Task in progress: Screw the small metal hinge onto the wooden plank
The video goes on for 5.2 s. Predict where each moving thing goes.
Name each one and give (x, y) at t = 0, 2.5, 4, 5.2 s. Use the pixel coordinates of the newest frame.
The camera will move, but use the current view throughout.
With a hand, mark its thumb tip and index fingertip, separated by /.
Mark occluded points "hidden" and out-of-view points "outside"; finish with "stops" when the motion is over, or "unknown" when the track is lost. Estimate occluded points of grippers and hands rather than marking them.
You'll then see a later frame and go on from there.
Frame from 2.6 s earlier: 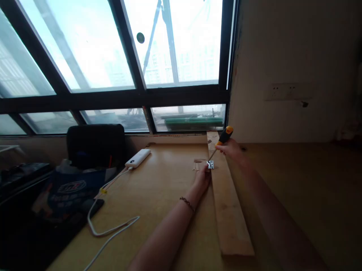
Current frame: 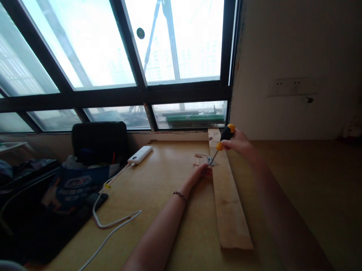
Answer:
yellow and black screwdriver: (223, 139) (223, 137) (244, 176) (244, 176)
right hand: (221, 142)/(224, 136) (220, 136)/(228, 126) (218, 170)/(217, 151) (207, 170)/(209, 154)

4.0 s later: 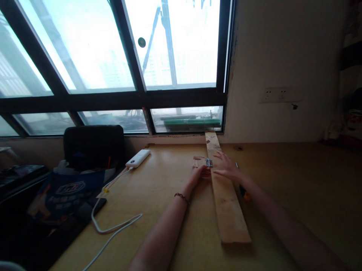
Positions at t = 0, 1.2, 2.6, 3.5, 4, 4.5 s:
left hand: (207, 167)/(209, 168) (207, 165)/(208, 165) (188, 152)/(187, 150) (208, 160)/(207, 159) stops
right hand: (217, 171)/(216, 153) (207, 171)/(208, 156) stops

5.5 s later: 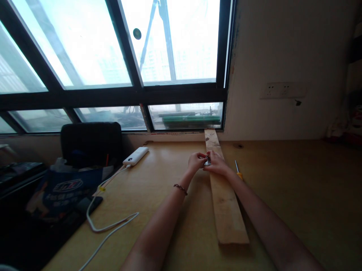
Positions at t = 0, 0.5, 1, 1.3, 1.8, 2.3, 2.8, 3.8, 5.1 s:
small wooden piece: (197, 163) (197, 163) (197, 163) (197, 163) (197, 163) (197, 163) (197, 163) (188, 162) (163, 169)
small metal screw: hidden (204, 155) (190, 157) (172, 167) (170, 170) (170, 171) (172, 170) hidden (170, 171)
left hand: (207, 158)/(206, 157) (205, 155)/(204, 154) (190, 159)/(190, 159) (171, 171)/(171, 165) (170, 171)/(169, 171) (168, 171)/(167, 169) (172, 170)/(172, 170) (181, 166)/(182, 161) (164, 171)/(164, 167)

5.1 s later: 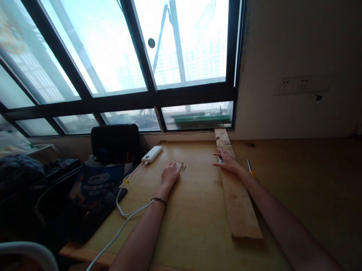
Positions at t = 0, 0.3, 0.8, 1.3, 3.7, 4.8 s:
yellow and black screwdriver: (252, 173) (252, 173) (252, 173) (252, 173) (259, 186) (255, 124)
left hand: (177, 168)/(177, 164) (177, 168)/(177, 165) (185, 166)/(186, 162) (192, 168)/(192, 168) unknown
right hand: (214, 165)/(215, 154) (215, 161)/(215, 154) (220, 152)/(219, 145) (241, 170)/(243, 163) (251, 174)/(259, 172) (257, 123)/(253, 125)

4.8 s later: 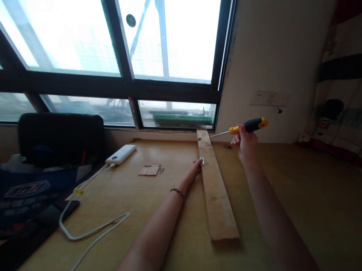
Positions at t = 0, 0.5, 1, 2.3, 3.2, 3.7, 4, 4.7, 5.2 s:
yellow and black screwdriver: (243, 128) (221, 137) (220, 139) (221, 141) (224, 140) (221, 142) stops
right hand: (241, 127)/(237, 129) (217, 135)/(218, 141) (215, 137)/(216, 141) (211, 141)/(216, 140) (216, 139)/(219, 143) (214, 141)/(218, 145) (211, 143)/(217, 146) (210, 140)/(216, 141) (210, 141)/(216, 141)

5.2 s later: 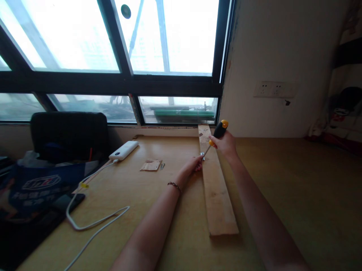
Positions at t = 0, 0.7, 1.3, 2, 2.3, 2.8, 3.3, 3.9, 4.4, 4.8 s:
yellow and black screwdriver: (217, 135) (216, 134) (218, 134) (232, 132) (235, 171) (235, 177) (232, 172) stops
left hand: (203, 155)/(203, 164) (203, 156)/(202, 163) (202, 159)/(202, 164) (203, 159)/(202, 164) (203, 159)/(202, 164) (202, 159)/(202, 163) (202, 159)/(202, 164) (202, 157)/(200, 157) (205, 159)/(203, 159) (202, 157)/(200, 155)
right hand: (209, 136)/(215, 136) (208, 136)/(214, 135) (208, 136)/(215, 138) (222, 134)/(225, 132) (238, 170)/(231, 166) (236, 174)/(229, 173) (240, 170)/(228, 163) (212, 161)/(206, 156) stops

